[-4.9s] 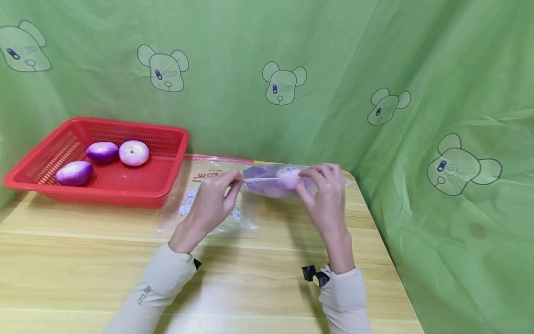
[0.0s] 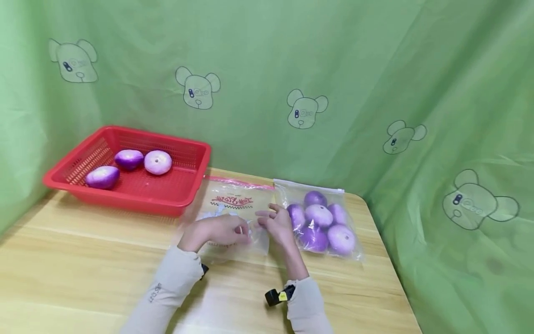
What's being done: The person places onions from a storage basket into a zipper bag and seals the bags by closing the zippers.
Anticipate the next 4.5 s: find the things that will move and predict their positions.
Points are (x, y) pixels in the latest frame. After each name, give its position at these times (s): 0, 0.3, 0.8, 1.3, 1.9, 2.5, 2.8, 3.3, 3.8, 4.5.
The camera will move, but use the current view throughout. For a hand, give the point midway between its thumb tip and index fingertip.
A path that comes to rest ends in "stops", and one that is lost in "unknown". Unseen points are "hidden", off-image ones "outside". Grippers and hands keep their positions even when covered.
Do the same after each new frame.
printed red-zipper bag: (229, 213) (234, 208) (226, 169) (223, 190) (246, 189) (259, 195) (269, 195) (273, 203) (279, 200) (250, 199)
left hand: (262, 237) (263, 208) (232, 156) (227, 177) (262, 193) (259, 195) (245, 186) (279, 202) (253, 193) (220, 187)
right hand: (278, 209) (278, 195) (264, 198) (267, 212) (264, 195) (296, 201) (314, 196) (290, 209) (326, 203) (280, 200)

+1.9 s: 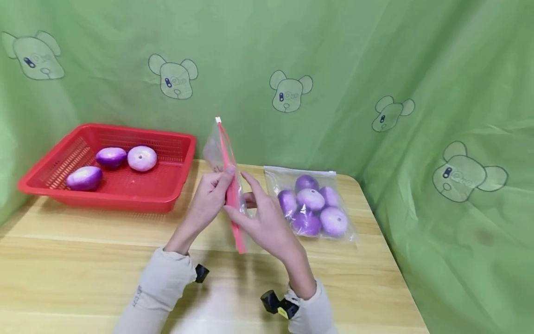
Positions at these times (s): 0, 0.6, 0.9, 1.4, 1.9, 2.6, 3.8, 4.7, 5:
printed red-zipper bag: (227, 181) (243, 186) (253, 185) (258, 193) (264, 190) (235, 190) (237, 186) stops
left hand: (245, 184) (244, 187) (229, 178) (266, 191) (238, 185) (203, 180) (178, 171) (126, 169) (116, 173)
right hand: (247, 186) (282, 190) (301, 183) (277, 197) (314, 189) (265, 189) (252, 174) (261, 176) (259, 177)

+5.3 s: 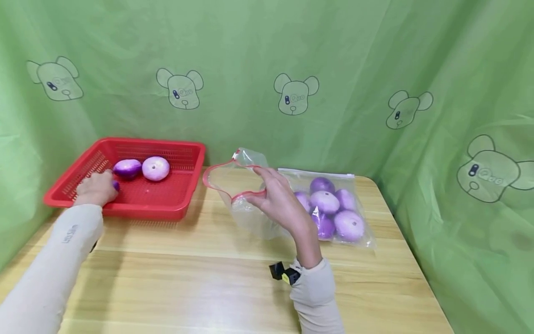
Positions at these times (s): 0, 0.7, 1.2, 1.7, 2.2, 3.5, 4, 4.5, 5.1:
printed red-zipper bag: (245, 192) (246, 192) (244, 193) (243, 193) (243, 193) (238, 186) (239, 182) (237, 186) (238, 186)
purple onion: (111, 187) (118, 185) (119, 184) (133, 173) (169, 165) (239, 199) (247, 195) (249, 205) (250, 212)
left hand: (127, 184) (137, 183) (136, 180) (150, 171) (185, 165) (233, 188) (232, 187) (213, 179) (199, 178)

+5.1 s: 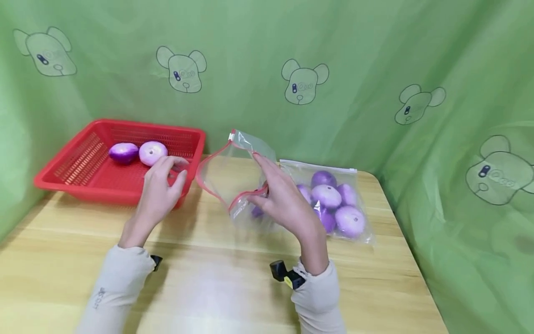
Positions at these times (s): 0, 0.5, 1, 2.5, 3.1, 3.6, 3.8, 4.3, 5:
pale round onion: (153, 153) (153, 153) (158, 154) (172, 164) (173, 161) (178, 158) (181, 160) (185, 161) (198, 163)
left hand: (200, 168) (190, 160) (180, 158) (186, 165) (188, 159) (193, 157) (195, 159) (201, 161) (214, 166)

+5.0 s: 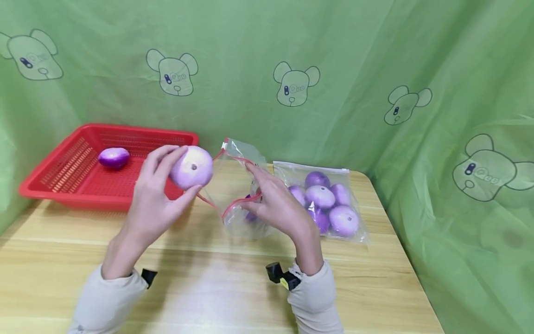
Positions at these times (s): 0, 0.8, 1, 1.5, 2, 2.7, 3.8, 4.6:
pale round onion: (192, 168) (213, 184) (215, 188) (243, 193) (243, 195) (239, 198) stops
flat purple onion: (113, 158) (113, 158) (113, 158) (113, 158) (113, 158) (113, 158) (119, 156) (126, 165)
left hand: (207, 169) (231, 187) (232, 188) (232, 189) (225, 182) (195, 166) (134, 158) (147, 166)

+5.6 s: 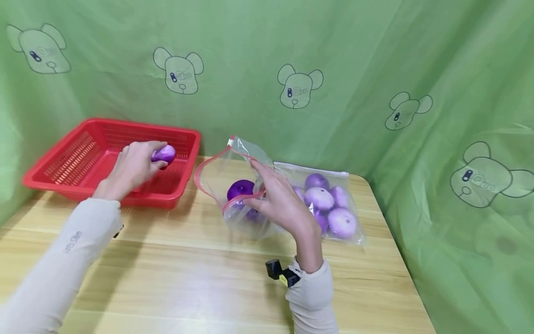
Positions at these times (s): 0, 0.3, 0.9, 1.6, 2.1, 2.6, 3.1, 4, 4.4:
printed red-zipper bag: (238, 187) (239, 188) (240, 187) (239, 189) (237, 175) (242, 165) (231, 169) (242, 177) (236, 182)
purple onion: (253, 214) (254, 214) (254, 215) (248, 217) (246, 203) (247, 195) (212, 207) (213, 182) (219, 183)
pale round onion: (241, 193) (243, 193) (243, 193) (237, 195) (242, 179) (248, 168) (234, 187) hidden hidden
flat purple onion: (163, 155) (170, 154) (197, 161) (221, 179) (222, 173) (229, 158) (225, 172) (240, 180) (241, 186)
left hand: (182, 156) (189, 153) (211, 162) (239, 178) (222, 171) (234, 178) (218, 167) (214, 167) (200, 176)
right hand: (260, 179) (261, 180) (261, 181) (255, 181) (263, 167) (266, 157) (293, 154) (322, 169) (300, 180)

